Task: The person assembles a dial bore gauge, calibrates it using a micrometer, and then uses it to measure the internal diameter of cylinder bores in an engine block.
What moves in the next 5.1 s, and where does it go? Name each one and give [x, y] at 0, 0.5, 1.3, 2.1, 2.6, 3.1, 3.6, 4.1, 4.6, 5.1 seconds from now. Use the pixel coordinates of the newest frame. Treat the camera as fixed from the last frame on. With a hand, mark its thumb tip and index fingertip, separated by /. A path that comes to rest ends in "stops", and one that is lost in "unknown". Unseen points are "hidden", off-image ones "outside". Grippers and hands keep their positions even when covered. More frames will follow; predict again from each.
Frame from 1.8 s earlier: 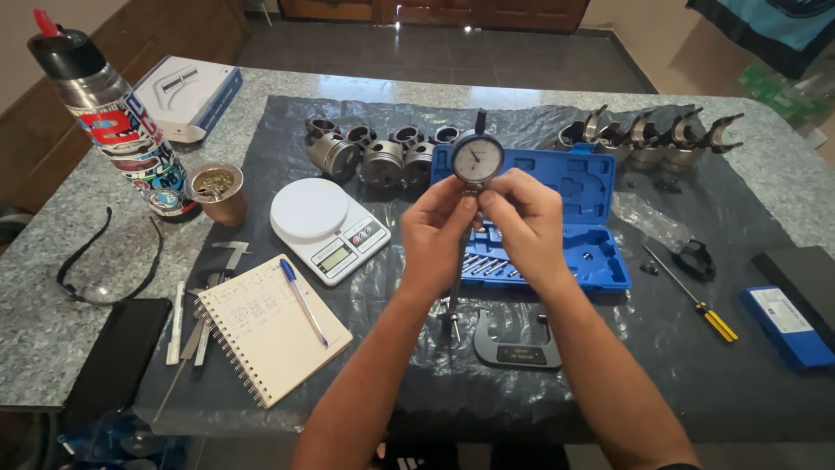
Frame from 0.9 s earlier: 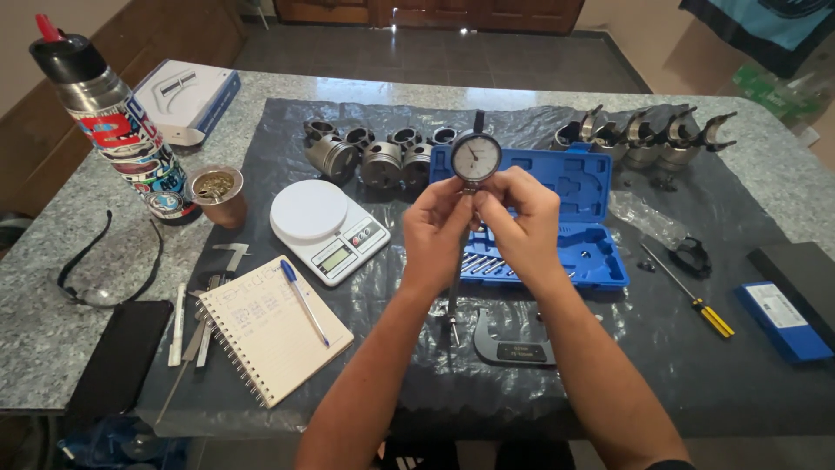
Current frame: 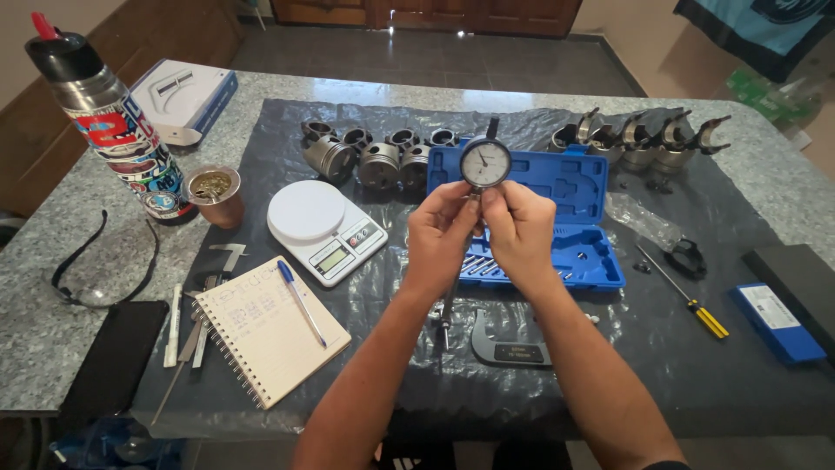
dial bore gauge: [484, 164] [483, 165] [482, 165] [502, 176] [498, 173] [490, 166] [476, 162] stops
left hand: [476, 203]/[478, 183] [476, 204]/[476, 183] [475, 203]/[476, 184] [486, 213]/[496, 197] [482, 208]/[487, 192] [476, 204]/[478, 185] [467, 201]/[469, 182] [466, 198]/[469, 182] [470, 201]/[472, 183] [465, 199]/[464, 181]
right hand: [491, 186]/[483, 220] [494, 186]/[483, 212] [484, 197]/[523, 139] [541, 159]/[501, 137] [535, 167]/[500, 174] [488, 194]/[483, 198] [470, 203]/[482, 179] [474, 202]/[522, 164] [518, 152]/[486, 130] [512, 153]/[485, 132]

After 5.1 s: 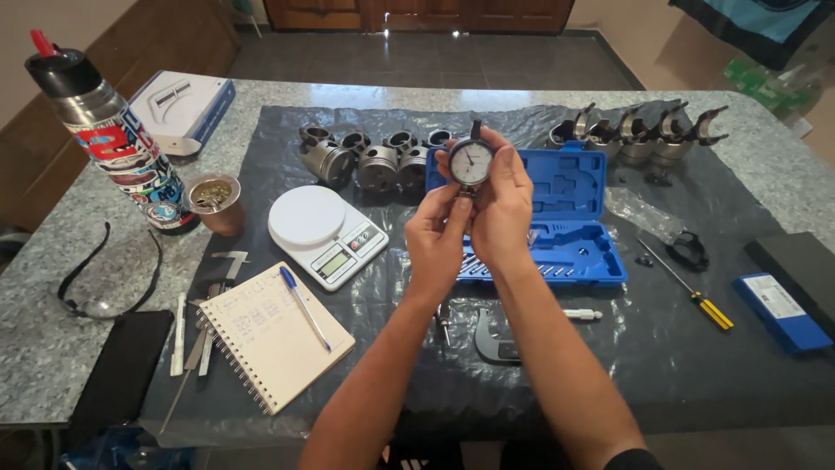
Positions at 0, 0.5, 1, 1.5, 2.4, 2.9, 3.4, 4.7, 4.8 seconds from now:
right hand: [509, 152]/[481, 132] [508, 152]/[480, 133] [505, 153]/[478, 135] [503, 151]/[477, 135] [505, 151]/[477, 134] [505, 151]/[476, 133] [467, 206]/[468, 189] [473, 192]/[470, 203] [477, 192]/[474, 209]

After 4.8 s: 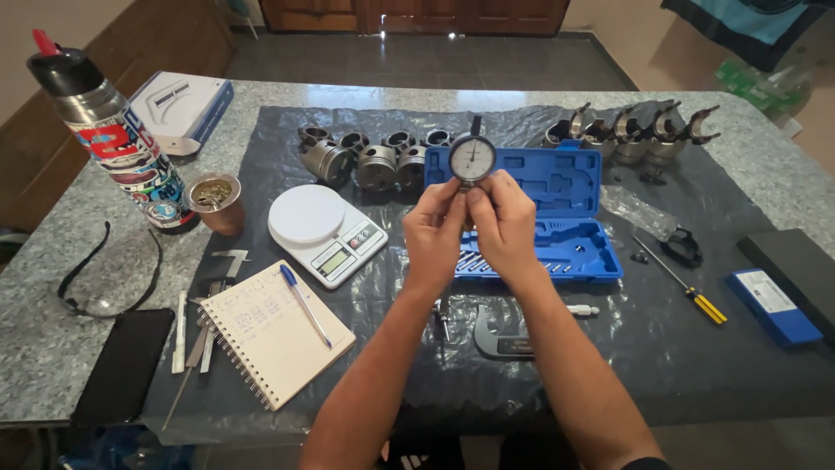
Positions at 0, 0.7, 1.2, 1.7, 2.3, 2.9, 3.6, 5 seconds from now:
dial bore gauge: [472, 161] [481, 165] [479, 165] [478, 166] [482, 168] [486, 170] [487, 171] [480, 166]
left hand: [462, 197]/[463, 177] [469, 199]/[472, 179] [470, 197]/[476, 192] [473, 206]/[471, 200] [472, 201]/[475, 203] stops
right hand: [476, 186]/[474, 203] [485, 187]/[485, 205] [452, 187]/[517, 166] [452, 168]/[500, 154] [461, 177]/[501, 146] [453, 169]/[510, 155] [468, 180]/[499, 144] [458, 178]/[502, 146]

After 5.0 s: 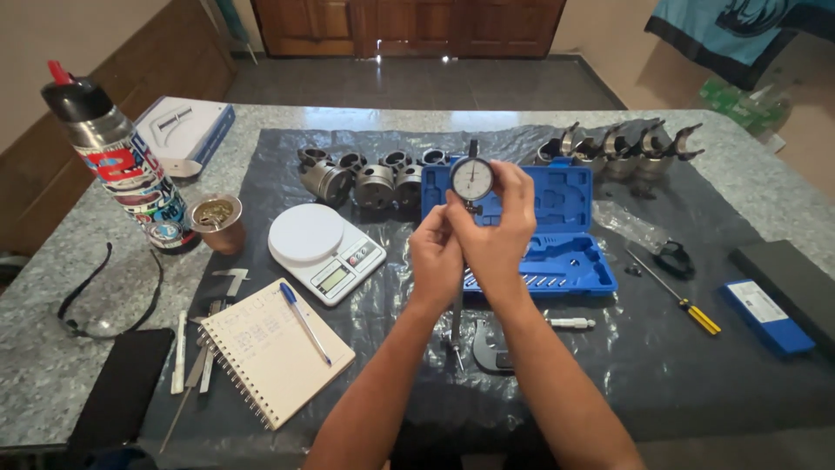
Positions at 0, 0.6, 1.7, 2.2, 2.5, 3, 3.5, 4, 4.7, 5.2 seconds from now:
right hand: [450, 192]/[491, 162] [452, 193]/[493, 161] [452, 193]/[495, 164] [452, 193]/[498, 164] [450, 191]/[498, 164] [449, 193]/[493, 163] [451, 195]/[493, 163] [452, 195]/[493, 164] [473, 208]/[469, 201] [479, 204]/[473, 206]

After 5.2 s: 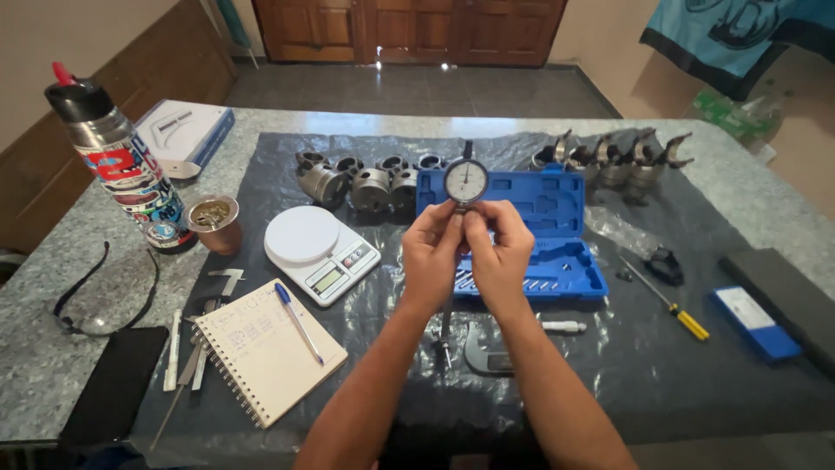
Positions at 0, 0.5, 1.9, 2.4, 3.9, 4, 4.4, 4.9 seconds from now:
dial bore gauge: [465, 183] [556, 125] hidden hidden hidden hidden hidden hidden
left hand: [462, 217]/[464, 204] [550, 165]/[544, 150] unknown
right hand: [473, 211]/[467, 213] [564, 178]/[566, 159] unknown

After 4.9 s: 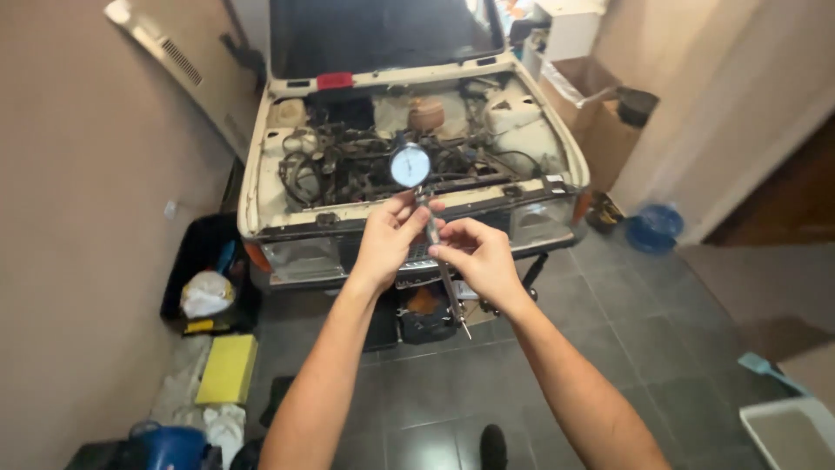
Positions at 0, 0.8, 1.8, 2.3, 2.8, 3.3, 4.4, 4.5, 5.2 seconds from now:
dial bore gauge: [411, 167] [431, 80] [370, 61] [361, 83] [357, 129] [363, 162] [386, 215] [387, 217] [388, 228]
left hand: [429, 208]/[428, 189] [455, 117]/[445, 98] [399, 82]/[385, 71] [388, 94]/[375, 90] [381, 127]/[372, 128] [379, 151]/[372, 151] [393, 199]/[387, 201] [394, 199]/[388, 202] [397, 211]/[388, 219]
right hand: [431, 252]/[438, 236] [457, 133]/[456, 118] [405, 89]/[400, 80] [396, 94]/[388, 87] [385, 128]/[379, 124] [382, 155]/[379, 151] [390, 206]/[393, 212] [390, 208]/[392, 214] [391, 217]/[393, 221]

